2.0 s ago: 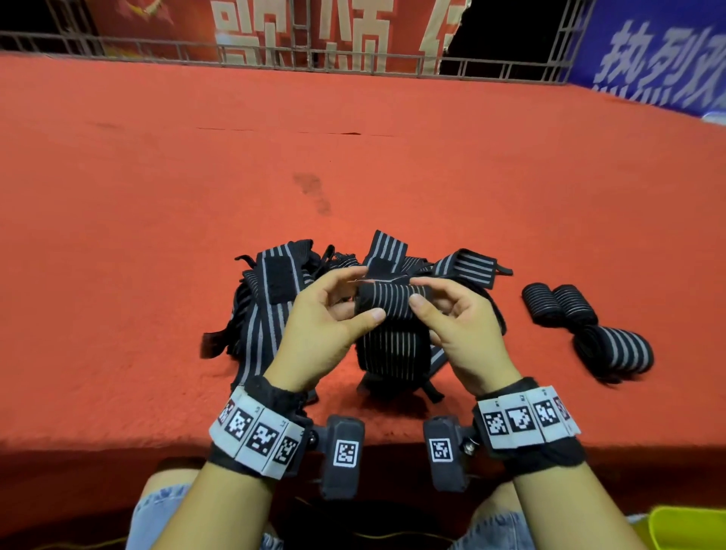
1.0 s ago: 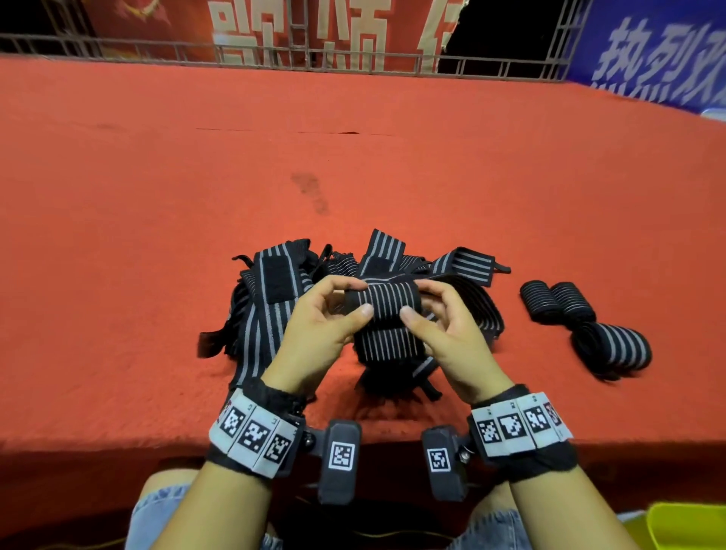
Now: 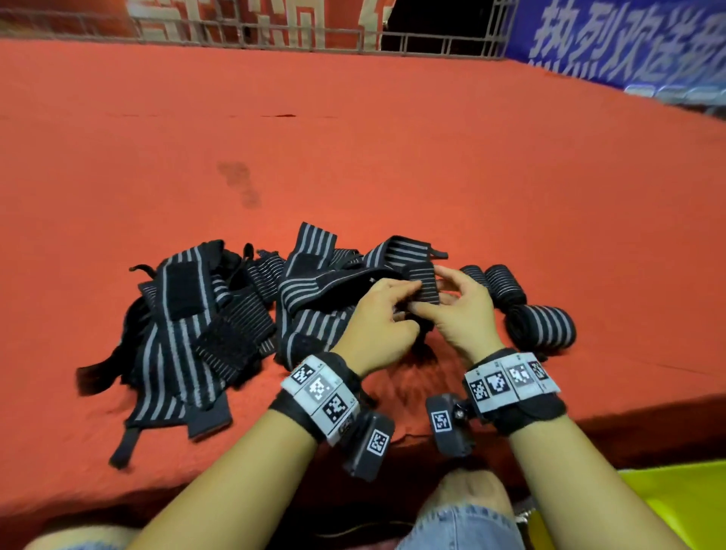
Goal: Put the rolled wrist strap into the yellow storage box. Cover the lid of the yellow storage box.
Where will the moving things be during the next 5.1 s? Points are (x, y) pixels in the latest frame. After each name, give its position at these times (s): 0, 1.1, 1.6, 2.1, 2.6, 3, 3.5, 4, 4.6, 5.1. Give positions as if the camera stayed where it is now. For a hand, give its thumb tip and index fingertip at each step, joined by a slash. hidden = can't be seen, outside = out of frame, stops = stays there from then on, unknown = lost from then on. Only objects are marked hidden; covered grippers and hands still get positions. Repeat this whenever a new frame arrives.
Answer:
thin-striped black wrist strap roll: (421, 286) (445, 284) (423, 293) stops
black wrist strap with wide grey stripes: (323, 295) (323, 295) (320, 307) (318, 309) (309, 293) (303, 290) (343, 265) (363, 245) (325, 225) (304, 291)
left hand: (408, 324)/(421, 285) (428, 310)/(439, 285) (311, 335)/(303, 304) (295, 362)/(286, 342) (237, 281)/(242, 267) (250, 269)/(243, 234) (293, 306)/(291, 287) (227, 294)/(227, 268) (306, 334)/(307, 312) (243, 286)/(239, 264)
right hand: (412, 307)/(428, 267) (446, 281)/(449, 266) (326, 316)/(325, 278) (330, 280)/(326, 279) (354, 253)/(332, 242) (288, 258)/(282, 248) (357, 233)/(350, 225) (386, 192)/(382, 181) (357, 105)/(352, 90) (318, 223)/(311, 202)

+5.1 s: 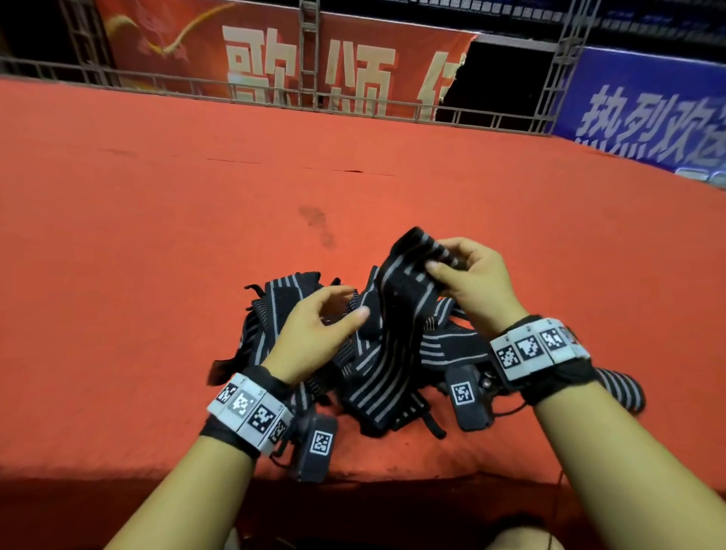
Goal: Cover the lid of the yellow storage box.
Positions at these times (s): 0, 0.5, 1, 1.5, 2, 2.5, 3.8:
black wrist strap with wide grey stripes: (397, 323) (399, 333) (402, 334) (384, 319) (403, 319) (398, 328) (363, 333)
left hand: (364, 311)/(357, 293) (376, 300)/(387, 323) (370, 310)/(386, 319) (330, 282)/(348, 275) (370, 292)/(374, 283) (330, 290)/(344, 259) (352, 288)/(363, 271)
right hand: (427, 268)/(429, 251) (407, 299)/(412, 280) (409, 303)/(420, 293) (410, 312)/(408, 296) (397, 319)/(423, 282) (417, 325)/(428, 279) (378, 284)/(386, 259)

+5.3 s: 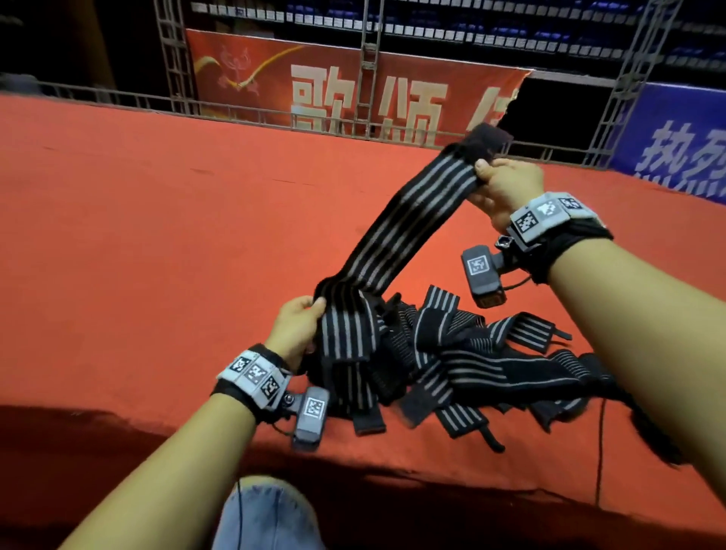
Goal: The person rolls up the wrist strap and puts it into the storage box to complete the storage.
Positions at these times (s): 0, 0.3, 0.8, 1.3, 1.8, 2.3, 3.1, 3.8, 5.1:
black wrist strap with wide grey stripes: (386, 247) (320, 281) (229, 335) (230, 339) (230, 339) (230, 339) (230, 339) (230, 339) (226, 359)
black wrist strap with wide grey stripes: (355, 316) (355, 316) (355, 316) (355, 316) (361, 339) (353, 326) (394, 260) (461, 232) (350, 314)
left hand: (323, 300)/(327, 313) (270, 313)/(279, 327) (202, 358)/(189, 336) (369, 367)/(349, 349) (346, 363)/(342, 338) (334, 314)/(328, 300) (371, 311)/(365, 297) (370, 311)/(369, 314) (281, 310)/(261, 301)
right hand: (476, 166)/(477, 163) (374, 191)/(375, 188) (323, 263)/(322, 252) (391, 343)/(388, 329) (380, 376)/(386, 359) (367, 357)/(358, 310) (430, 223)/(425, 224) (578, 111)/(568, 117) (374, 285)/(366, 264)

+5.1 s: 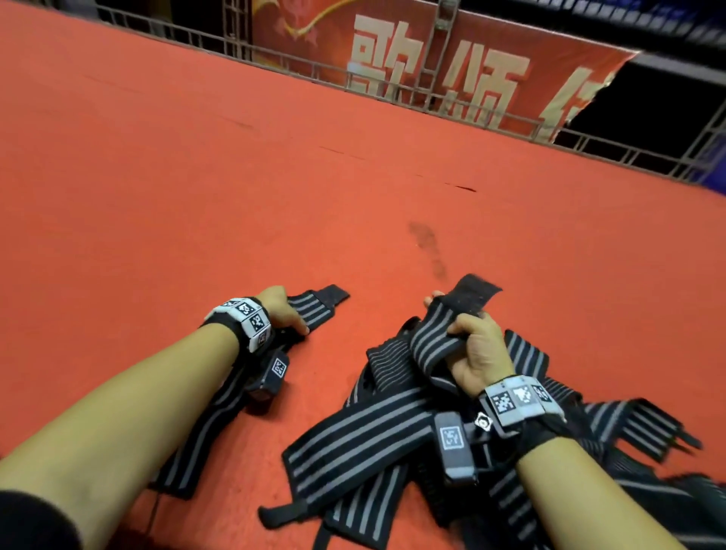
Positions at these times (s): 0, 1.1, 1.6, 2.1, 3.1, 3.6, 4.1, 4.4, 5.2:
black wrist strap with wide grey stripes: (230, 391) (567, 468) outside outside outside outside outside outside outside
black wrist strap with wide grey stripes: (414, 391) (664, 492) outside outside outside outside outside outside outside
left hand: (309, 333)/(285, 314) (596, 351)/(598, 349) outside outside outside outside outside outside (715, 489)/(719, 436)
right hand: (445, 334)/(437, 300) outside outside outside outside outside outside outside outside

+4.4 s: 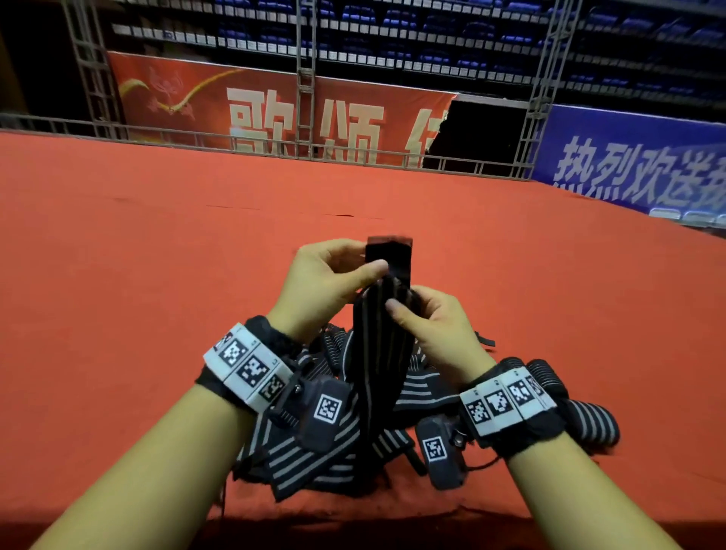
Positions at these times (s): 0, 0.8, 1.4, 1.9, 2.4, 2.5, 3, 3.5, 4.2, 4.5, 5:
black wrist strap with wide grey stripes: (372, 374) (370, 246) (356, 318) (344, 374) (346, 391) (346, 395) (351, 399) (347, 396) (346, 381) (349, 371) (344, 361)
black wrist strap with wide grey stripes: (382, 365) (379, 240) (362, 315) (349, 371) (349, 390) (349, 394) (354, 397) (350, 394) (348, 380) (351, 370) (346, 360)
left hand: (384, 267)/(381, 253) (371, 318)/(371, 295) (369, 330)/(354, 301) (344, 330)/(345, 317) (344, 364)/(339, 356) (346, 367)/(346, 358) (355, 371)/(353, 364) (349, 365)/(352, 357) (349, 373)/(343, 345) (344, 376)/(336, 332) (339, 349)/(341, 336)
right hand: (389, 303)/(383, 296) (419, 88)/(413, 92) (386, 234)/(386, 208) (355, 317)/(354, 292) (355, 348)/(348, 332) (359, 359)/(351, 353) (360, 370)/(354, 353) (359, 366)/(355, 346) (359, 376)/(345, 361) (354, 367)/(354, 350) (356, 369)/(351, 350)

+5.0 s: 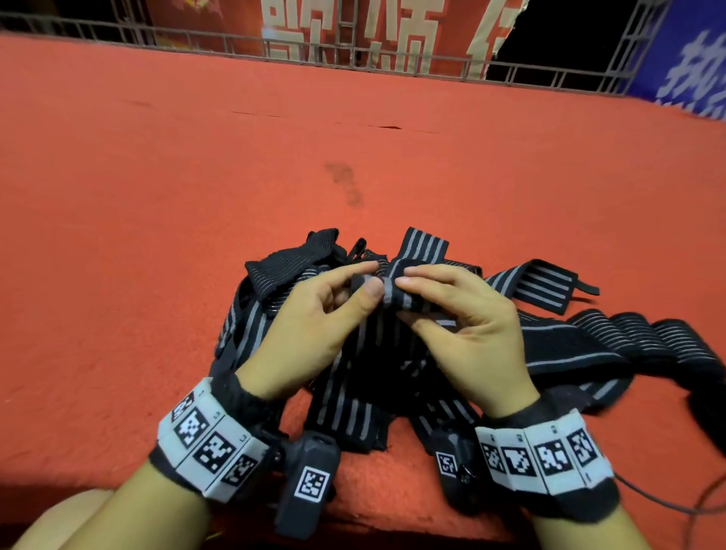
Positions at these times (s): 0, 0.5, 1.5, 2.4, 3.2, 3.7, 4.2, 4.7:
black wrist strap with wide grey stripes: (388, 301) (385, 298) (387, 300) (389, 299) (395, 296) (417, 272) (373, 297) (378, 292)
black wrist strap with wide grey stripes: (391, 298) (389, 296) (391, 297) (393, 297) (398, 294) (421, 270) (376, 295) (381, 290)
left hand: (382, 281)/(386, 260) (373, 320)/(377, 253) (380, 308)/(375, 265) (382, 303)/(385, 280) (379, 308)/(386, 280) (385, 297)/(400, 308) (369, 291)/(384, 281) (382, 305)/(385, 271)
right hand: (407, 313)/(401, 283) (398, 317)/(401, 273) (398, 303)/(400, 274) (396, 317)/(410, 274) (396, 337)/(420, 287) (434, 277)/(437, 253) (383, 342)/(381, 286) (390, 317)/(401, 270)

